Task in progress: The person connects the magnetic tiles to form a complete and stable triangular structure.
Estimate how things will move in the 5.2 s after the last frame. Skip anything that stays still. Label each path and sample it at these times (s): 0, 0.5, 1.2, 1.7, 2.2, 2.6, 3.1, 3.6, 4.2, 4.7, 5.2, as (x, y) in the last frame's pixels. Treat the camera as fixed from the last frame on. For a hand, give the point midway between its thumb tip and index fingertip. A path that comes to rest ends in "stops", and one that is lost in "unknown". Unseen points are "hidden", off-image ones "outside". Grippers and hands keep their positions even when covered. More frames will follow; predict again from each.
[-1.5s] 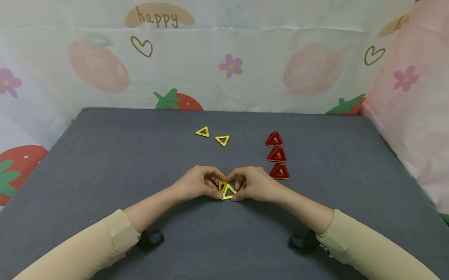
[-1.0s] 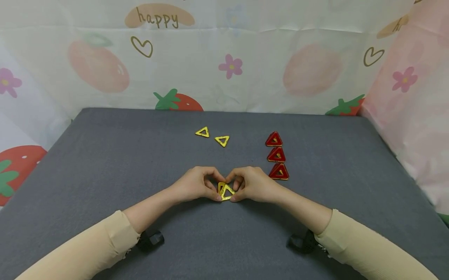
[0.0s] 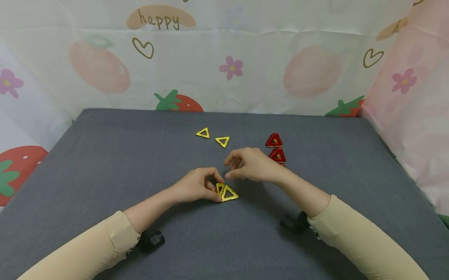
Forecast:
yellow and red triangular magnetic tile: (203, 134) (203, 134) (203, 134) (204, 133) (207, 135) (208, 134) (207, 137) (206, 128) (218, 146) (231, 168) (237, 180)
right hand: (223, 169) (215, 126) (206, 130) (204, 134) (205, 136) (205, 136) (203, 136) (201, 127) (212, 144) (224, 164) (231, 176)

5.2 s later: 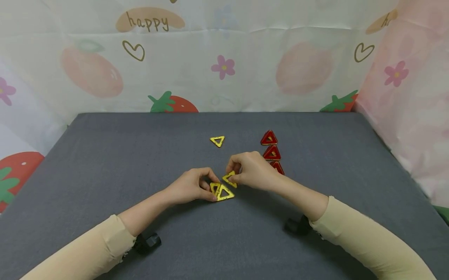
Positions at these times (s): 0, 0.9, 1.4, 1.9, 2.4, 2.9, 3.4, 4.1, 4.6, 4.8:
yellow and red triangular magnetic tile: (230, 179) (229, 186) (228, 187) stops
right hand: (225, 175) (224, 184) (223, 187) (224, 187) (223, 187) (223, 187) (223, 188) (223, 188) (224, 180) (221, 166)

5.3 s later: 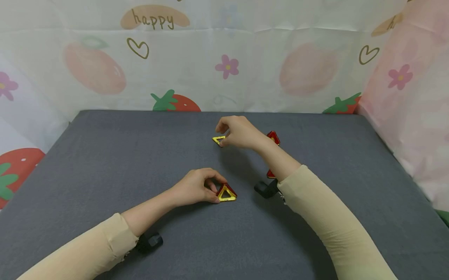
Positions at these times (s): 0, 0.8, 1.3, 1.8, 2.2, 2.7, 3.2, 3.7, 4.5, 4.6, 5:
yellow and red triangular magnetic tile: (220, 141) (219, 141) (219, 140) (220, 139) (222, 136) (215, 141) (220, 148) (227, 175) (226, 195) stops
right hand: (217, 139) (216, 138) (216, 140) (218, 140) (218, 134) (213, 143) (216, 148) (223, 172) (223, 193) stops

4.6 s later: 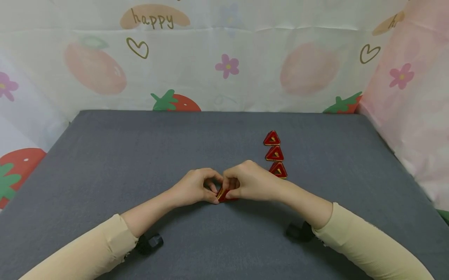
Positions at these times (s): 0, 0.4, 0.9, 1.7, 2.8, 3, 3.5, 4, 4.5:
yellow and red triangular magnetic tile: hidden hidden hidden (227, 197) (226, 198) (227, 198) (240, 196) (268, 198) (285, 194)
yellow and red triangular magnetic tile: (220, 193) (220, 193) (221, 191) (222, 190) (223, 191) (223, 191) (236, 189) (264, 191) (280, 189)
yellow and red triangular magnetic tile: (231, 190) (231, 190) (231, 190) (230, 190) (230, 190) (230, 190) (244, 188) (272, 191) (288, 188)
yellow and red triangular magnetic tile: (227, 195) (226, 196) (227, 195) (227, 195) (226, 196) (227, 196) (240, 194) (268, 195) (285, 193)
left hand: (220, 189) (220, 189) (219, 192) (221, 194) (222, 192) (222, 192) (235, 191) (258, 191) (271, 188)
right hand: (223, 192) (222, 190) (229, 192) (228, 195) (228, 193) (228, 194) (241, 192) (268, 194) (283, 189)

